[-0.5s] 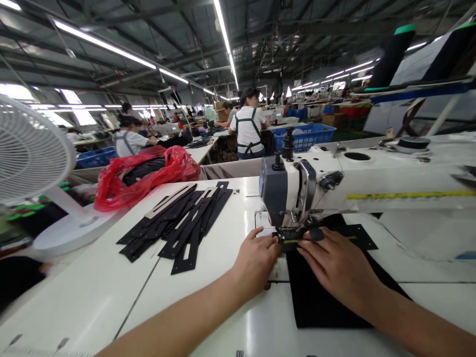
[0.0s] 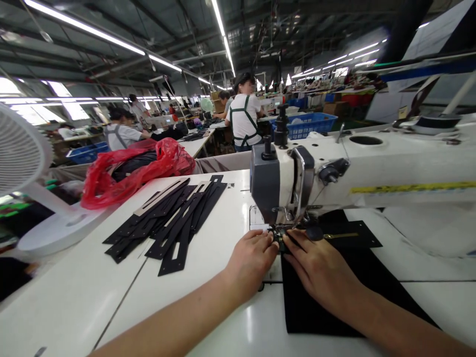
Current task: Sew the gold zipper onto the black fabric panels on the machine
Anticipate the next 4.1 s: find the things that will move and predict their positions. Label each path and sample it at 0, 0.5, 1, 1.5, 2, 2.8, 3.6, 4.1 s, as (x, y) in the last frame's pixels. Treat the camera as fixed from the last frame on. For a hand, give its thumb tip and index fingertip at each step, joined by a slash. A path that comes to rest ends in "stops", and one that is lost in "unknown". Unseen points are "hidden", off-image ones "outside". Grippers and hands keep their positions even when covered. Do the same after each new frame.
black fabric panel with framed gold zipper: (335, 266) (336, 266) (335, 262) (334, 260) (334, 258) (333, 257) (333, 258) (371, 329)
left hand: (277, 251)/(281, 249) (278, 253)/(281, 249) (279, 248)/(280, 249) (276, 245)/(279, 246) (271, 241)/(276, 245) (272, 243)/(275, 243) (274, 244)/(278, 246) (274, 292)/(279, 275)
right hand: (291, 252)/(282, 238) (294, 253)/(283, 239) (294, 251)/(282, 238) (291, 248)/(282, 234) (291, 246)/(281, 235) (293, 245)/(281, 234) (294, 247)/(284, 233) (313, 329)/(313, 278)

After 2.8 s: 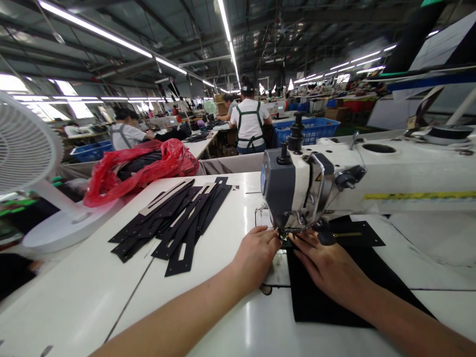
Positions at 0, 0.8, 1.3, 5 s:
black fabric panel with framed gold zipper: (341, 263) (341, 263) (383, 337) outside
left hand: (278, 247)/(282, 247) (281, 248)/(285, 250) (284, 296)/(288, 280) unknown
right hand: (301, 250)/(288, 238) (301, 251)/(290, 237) (322, 335)/(322, 283) unknown

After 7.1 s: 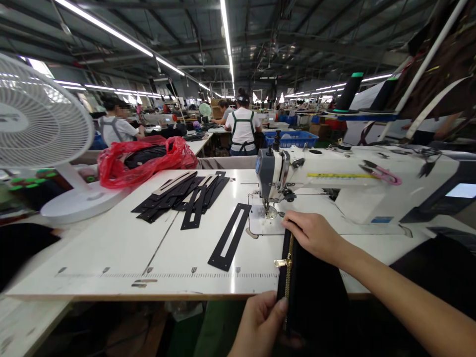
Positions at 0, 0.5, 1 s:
black fabric panel with gold zipper: (312, 288) (308, 276) (312, 269)
left hand: (290, 298)/(298, 314) (282, 305)/(278, 298) (288, 286)/(283, 233)
right hand: (285, 223)/(286, 229) (267, 229)/(270, 235) (312, 224)/(325, 236)

